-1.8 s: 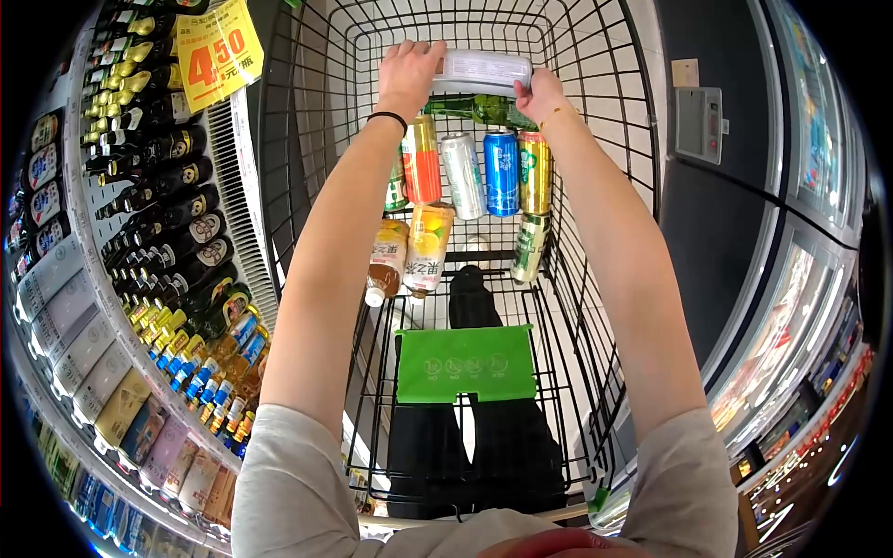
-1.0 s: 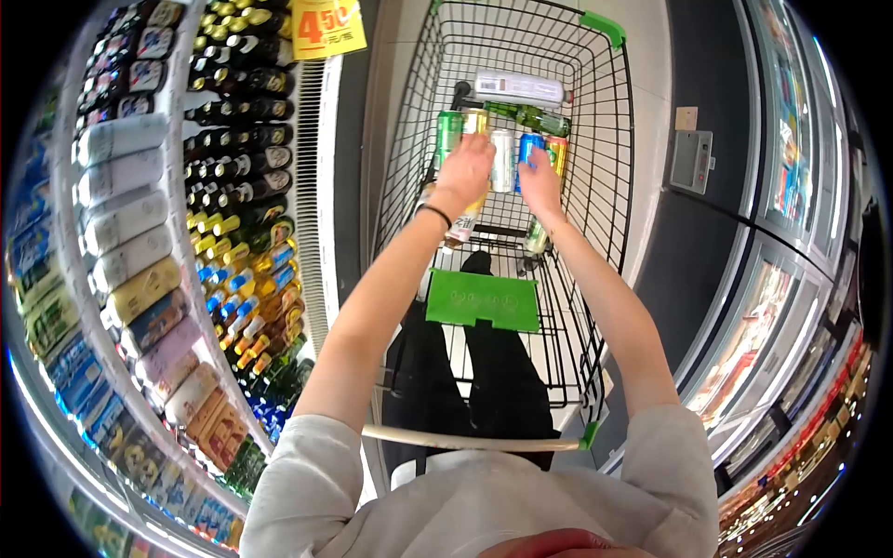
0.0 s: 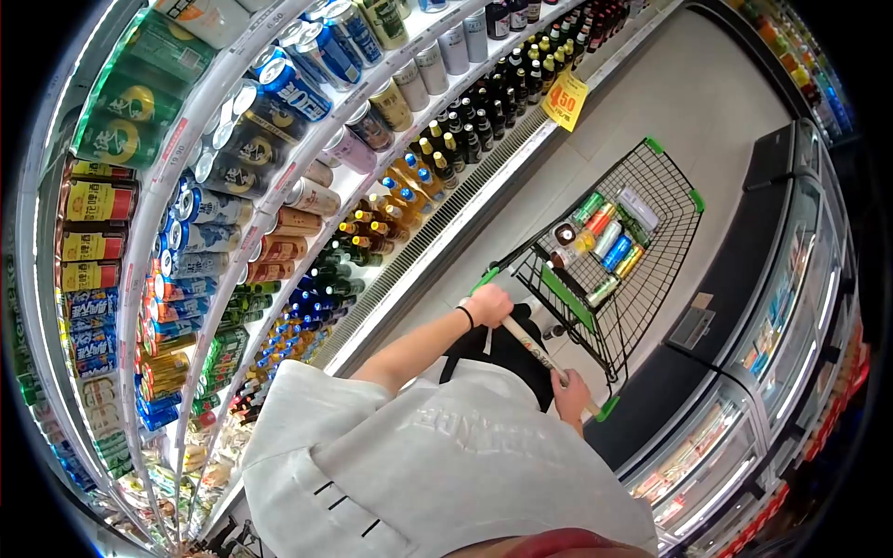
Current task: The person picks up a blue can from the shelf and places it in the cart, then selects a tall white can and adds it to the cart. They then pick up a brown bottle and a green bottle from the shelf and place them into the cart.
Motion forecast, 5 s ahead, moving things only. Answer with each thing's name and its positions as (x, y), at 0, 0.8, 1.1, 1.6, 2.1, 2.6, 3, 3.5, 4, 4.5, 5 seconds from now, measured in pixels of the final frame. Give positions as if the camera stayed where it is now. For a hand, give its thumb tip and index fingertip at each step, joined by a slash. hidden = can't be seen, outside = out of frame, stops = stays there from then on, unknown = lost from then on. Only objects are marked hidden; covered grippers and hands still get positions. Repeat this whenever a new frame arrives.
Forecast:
wire shopping cart with green trim: (593, 262) (600, 247) (605, 242) (620, 224) (630, 208) (639, 195) (650, 180) (661, 172) (665, 160) stops
left hand: (495, 319)/(494, 312) (506, 306)/(504, 300) (517, 295)/(514, 288) (542, 270)/(539, 267) (568, 243)/(564, 238) (588, 211)/(583, 209) (598, 194)/(594, 192) (614, 177)/(611, 174) (636, 168)/(635, 157) (536, 98)/(543, 99) (484, 57)/(495, 51)
right hand: (553, 375)/(564, 373) (569, 366)/(575, 368) (579, 355)/(585, 356) (604, 334)/(608, 336) (626, 308)/(630, 310) (643, 279)/(646, 283) (654, 261)/(657, 264) (666, 242)/(671, 248) (682, 201)/(686, 203) (580, 54)/(577, 49) (478, 15)/(478, 7)

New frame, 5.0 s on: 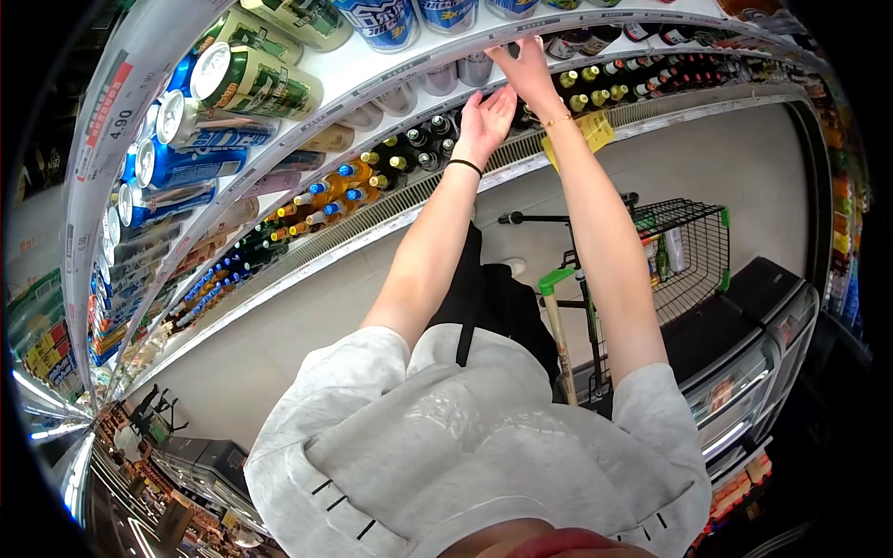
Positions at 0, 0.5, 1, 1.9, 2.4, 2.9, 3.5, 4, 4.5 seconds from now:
tall pale blue can: (476, 67) (471, 72) (493, 66) (533, 138) (551, 198) (673, 282) (743, 377) (744, 357) (747, 373)
left hand: (479, 90)/(502, 86) (478, 78)/(511, 77) (458, 61)/(501, 56) (456, 112)/(494, 110) (487, 213)/(476, 180) (616, 374)/(604, 273) (677, 430)/(710, 362) (691, 395)/(740, 364) (693, 420)/(716, 365)
right hand: (486, 47)/(498, 26) (477, 41)/(479, 33) (488, 42)/(503, 33) (537, 156)/(592, 117) (636, 203)/(623, 150) (771, 305)/(742, 228) (809, 435)/(823, 373) (812, 360)/(809, 341) (813, 405)/(818, 363)

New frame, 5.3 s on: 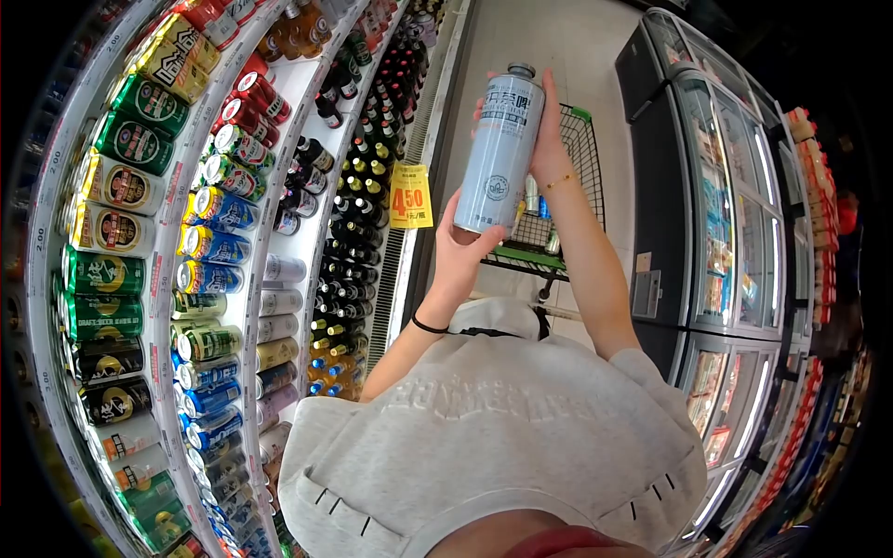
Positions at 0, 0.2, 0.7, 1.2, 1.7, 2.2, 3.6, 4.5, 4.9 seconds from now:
tall pale blue can: (500, 151) (500, 153) (503, 158) (498, 160) (489, 186) (496, 198) (542, 136) stops
left hand: (504, 231)/(475, 186) (510, 227)/(466, 176) (502, 232)/(465, 179) (510, 237)/(461, 194) (510, 240)/(465, 196) (471, 249)/(444, 212) (518, 128)/(524, 121) (517, 133)/(521, 123) (517, 135)/(522, 122)
right hand: (551, 72)/(489, 78) (554, 83)/(486, 85) (554, 99)/(487, 106) (546, 107)/(478, 109) (510, 141)/(466, 152) (532, 169)/(512, 153) (561, 131)/(559, 134) stops

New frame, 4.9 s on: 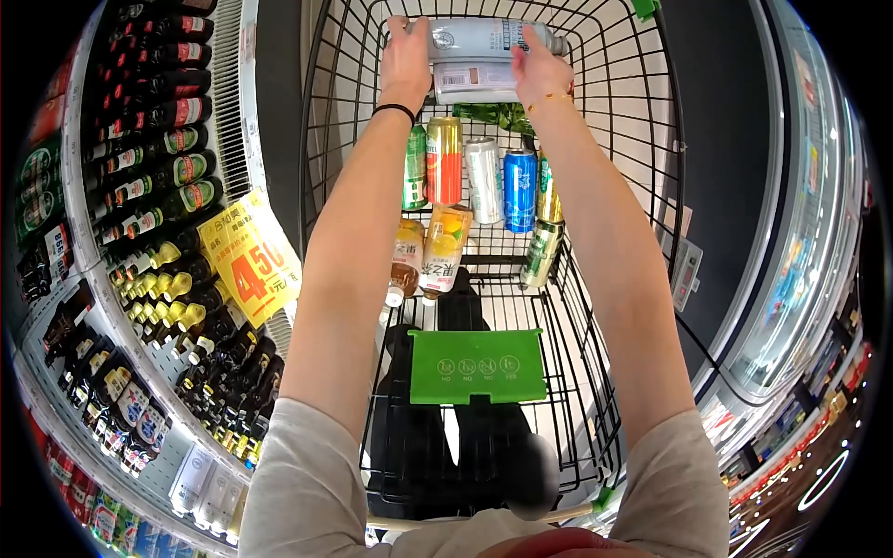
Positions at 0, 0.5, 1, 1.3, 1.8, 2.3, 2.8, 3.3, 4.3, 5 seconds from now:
tall pinkish-white can: (481, 81) (496, 83) (499, 84) (499, 86) (502, 86) (495, 88) (511, 94) (531, 214) (273, 557) (296, 552)
left hand: (414, 61)/(421, 23) (445, 79)/(431, 74) (456, 82)/(448, 80) (465, 77)/(450, 79) (448, 48)/(436, 65) (433, 28)/(420, 52) (434, 37)/(435, 57) (413, 201)/(448, 190) outside (288, 552)/(294, 556)
right hand: (526, 30)/(531, 45) (558, 80)/(579, 97) (545, 72)/(548, 91) (543, 71)/(548, 91) (540, 76)/(544, 78) (545, 79)/(547, 91) (564, 93)/(563, 100) (569, 266)/(629, 200) outside outside

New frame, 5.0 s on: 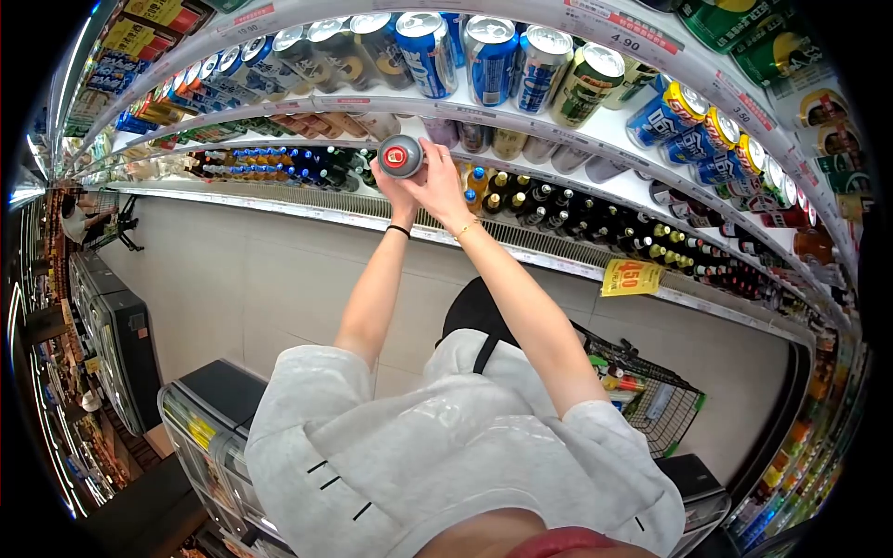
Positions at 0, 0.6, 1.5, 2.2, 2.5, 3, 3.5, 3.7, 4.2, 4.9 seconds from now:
wire shopping cart with green trim: (635, 398) (635, 398) (635, 398) (635, 398) (635, 398) (616, 410) (606, 403) (608, 400) (616, 403) (642, 412)
tall pinkish-white can: (400, 159) (393, 133) (398, 119) (442, 138) stops
left hand: (422, 159)/(395, 153) (408, 136)/(394, 129) (403, 129)/(380, 125) (420, 194)/(417, 192) (500, 294)/(499, 295) (584, 402)/(587, 394) (571, 396)/(574, 378) (572, 399)/(577, 381) (586, 404)/(589, 385) (617, 405)/(617, 399)
right hand: (399, 183)/(422, 138) (387, 150)/(393, 116) (380, 132)/(391, 109) (440, 215)/(438, 199) (589, 359)/(601, 347) (554, 447)/(561, 449) (550, 447)/(535, 449) (550, 446)/(535, 449) (560, 450)/(546, 451) (596, 461)/(583, 462)

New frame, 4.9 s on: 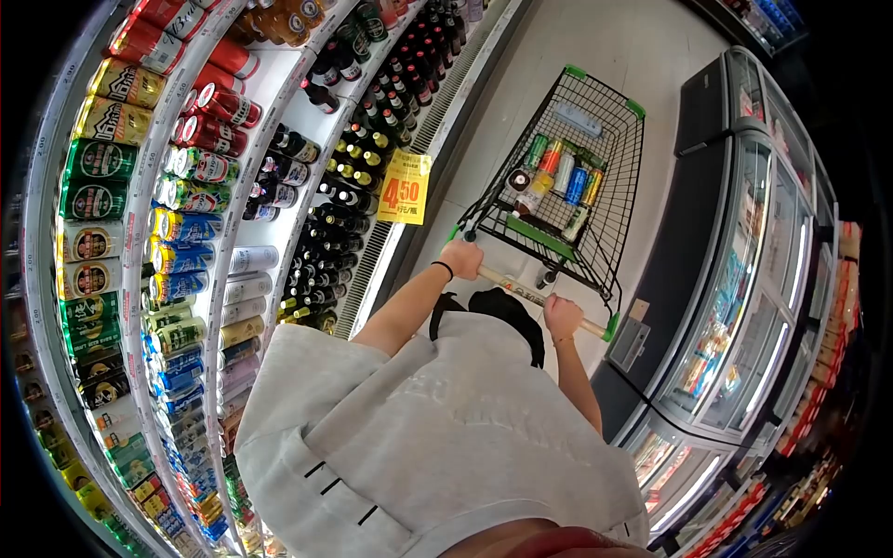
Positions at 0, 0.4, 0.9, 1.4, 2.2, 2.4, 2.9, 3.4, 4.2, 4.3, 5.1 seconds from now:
wire shopping cart with green trim: (558, 188) (565, 163) (571, 140) (569, 116) (570, 98) stops
brown bottle with 1998 label: (321, 98) (321, 98) (321, 98) (321, 98) (321, 98) (321, 98) (324, 107) (327, 105) (389, 29) (415, 13) outside
left hand: (470, 271)/(468, 267) (485, 237)/(483, 232) (493, 194)/(492, 191) (502, 160)/(500, 157) (473, 125)/(465, 115) (398, 123)/(405, 119) (318, 110)/(336, 102) (316, 114)/(327, 101) (363, 52)/(395, 39) (388, 33)/(427, 25) (492, 2)/(510, 11)
right hand: (554, 294)/(556, 308) (568, 260)/(571, 275) (577, 218)/(579, 235) (583, 187)/(587, 204) (493, 95)/(493, 89) (395, 83)/(390, 76) (309, 101)/(313, 95) (314, 105)/(315, 98) outside outside outside

